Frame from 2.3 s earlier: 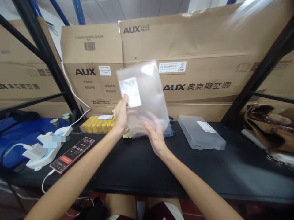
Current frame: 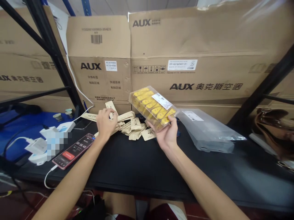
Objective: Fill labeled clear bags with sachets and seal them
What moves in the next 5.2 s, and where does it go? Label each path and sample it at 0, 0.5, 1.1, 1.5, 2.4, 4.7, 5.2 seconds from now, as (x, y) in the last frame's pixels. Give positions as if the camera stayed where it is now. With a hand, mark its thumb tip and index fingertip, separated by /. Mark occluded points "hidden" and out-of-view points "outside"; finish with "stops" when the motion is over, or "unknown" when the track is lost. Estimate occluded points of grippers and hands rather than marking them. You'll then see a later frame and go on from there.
clear bag with handwritten label: (153, 108) (150, 104) (133, 108) (132, 106) (140, 98) (216, 119) (213, 120)
bunch of beige sachets: (124, 122) (120, 123) (110, 125) stops
bunch of yellow sachets: (153, 109) (149, 105) (133, 110) (131, 108) (145, 108) (144, 121) (144, 121)
left hand: (116, 113)/(116, 114) (116, 111)/(113, 108) (121, 109)/(126, 107) (119, 107)/(124, 104) (133, 92)/(131, 96) (204, 109)/(200, 109) outside
right hand: (167, 115)/(162, 110) (158, 120)/(157, 111) (146, 121)/(148, 117) (148, 120)/(146, 121) (150, 123)/(154, 122) (141, 125)/(141, 129) (142, 133)/(142, 133)

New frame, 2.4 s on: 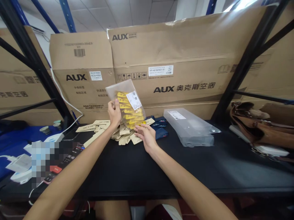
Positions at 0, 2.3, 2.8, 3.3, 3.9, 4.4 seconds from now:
clear bag with handwritten label: (126, 104) (195, 116) stops
bunch of yellow sachets: (130, 112) (131, 125) stops
yellow sachet: hidden (109, 171) (109, 171) (109, 171) (115, 147) (106, 153)
left hand: (117, 98)/(118, 103) (179, 108)/(177, 108) outside (134, 218)/(142, 214) (117, 151)/(122, 149) (122, 174)/(127, 170)
right hand: (137, 126)/(141, 125) (129, 129)/(129, 133) (129, 136)/(129, 137) (132, 134)/(132, 135) (129, 140)/(128, 141) (147, 168)/(141, 167)

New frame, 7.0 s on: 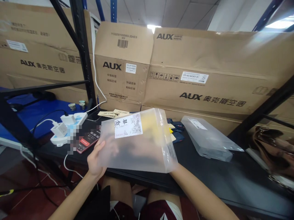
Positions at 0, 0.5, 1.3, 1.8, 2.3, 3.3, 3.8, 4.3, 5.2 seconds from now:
clear bag with handwritten label: (137, 141) (134, 145) (133, 141) (157, 158) (157, 157) (140, 130) (141, 134) (142, 138) (141, 135)
yellow sachet: hidden hidden (190, 126) (141, 162) (123, 141) (110, 139) stops
yellow sachet: hidden hidden hidden hidden hidden (141, 157) (152, 161) (153, 163) (154, 166)
left hand: (105, 141)/(110, 136) (102, 141)/(108, 139) (108, 139)/(112, 135) (133, 149)/(134, 138) (131, 147)/(129, 133) (113, 136)/(116, 130) (115, 138)/(118, 132) stops

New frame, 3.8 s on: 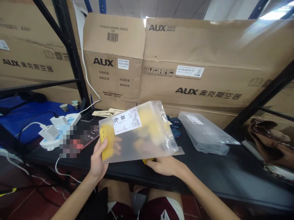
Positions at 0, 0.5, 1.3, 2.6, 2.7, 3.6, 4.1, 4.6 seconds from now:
clear bag with handwritten label: (137, 133) (139, 136) (138, 133) (151, 155) (129, 128) (135, 131) (141, 140) (154, 158)
yellow sachet: (107, 141) (108, 142) (107, 141) (113, 147) (100, 141) (104, 141) (109, 143) (116, 146)
yellow sachet: (148, 159) (149, 161) (150, 164) (119, 144) (107, 140) (110, 140) (115, 142) (121, 145)
yellow sachet: hidden hidden hidden hidden hidden (149, 159) (194, 136) (140, 161)
left hand: (108, 138)/(112, 132) (110, 139)/(113, 130) (108, 138)/(112, 132) (120, 151)/(119, 138) (110, 138)/(110, 133) (111, 139)/(114, 134) (116, 141)/(118, 139) (124, 148)/(124, 139)

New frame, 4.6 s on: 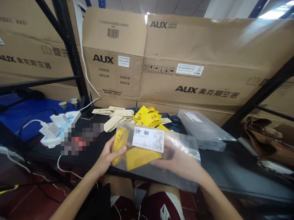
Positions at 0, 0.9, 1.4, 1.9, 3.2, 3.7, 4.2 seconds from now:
clear bag with handwritten label: (155, 155) (158, 156) (130, 125) (133, 126) (139, 131) (152, 149) (135, 128)
yellow sachet: (118, 144) (118, 147) (103, 140) (105, 138) (107, 141) (118, 145) (105, 137)
yellow sachet: (123, 142) (123, 147) (109, 137) (111, 136) (113, 139) (123, 145) (111, 135)
yellow sachet: (142, 158) (127, 149) (115, 139) (117, 138) (119, 141) (128, 144) (115, 137)
yellow sachet: hidden hidden (156, 136) hidden (174, 126) (137, 156) (119, 138)
left hand: (126, 145)/(126, 137) (129, 151)/(129, 138) (117, 136)/(112, 129) (118, 137)/(115, 130) (120, 140)/(117, 133) (129, 151)/(126, 136) (120, 139)/(115, 130)
right hand: (152, 161)/(148, 140) (132, 156)/(131, 148) (164, 133)/(157, 128) unknown

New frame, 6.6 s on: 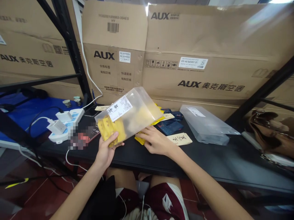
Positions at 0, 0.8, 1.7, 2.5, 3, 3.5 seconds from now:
clear bag with handwritten label: (130, 116) (132, 119) (148, 133) (125, 113) (127, 116) (129, 118)
yellow sachet: (103, 131) (105, 132) (115, 133) (102, 130) stops
yellow sachet: (108, 128) (111, 130) (122, 133) (108, 128) stops
yellow sachet: (113, 130) (116, 130) (126, 134) (112, 128) stops
yellow sachet: (120, 130) (122, 131) (131, 136) hidden hidden hidden
yellow sachet: (141, 139) (157, 145) (156, 135) (120, 126) (122, 129) (124, 129)
left hand: (119, 132)/(115, 129) (122, 134)/(117, 126) (131, 144)/(124, 127) (115, 130)/(113, 126) (119, 132)/(114, 123) (121, 133)/(114, 122)
right hand: (147, 141)/(135, 137) (162, 147)/(153, 145) (156, 142)/(153, 129) (170, 94)/(165, 96) (144, 125)/(138, 121) (145, 114)/(143, 108)

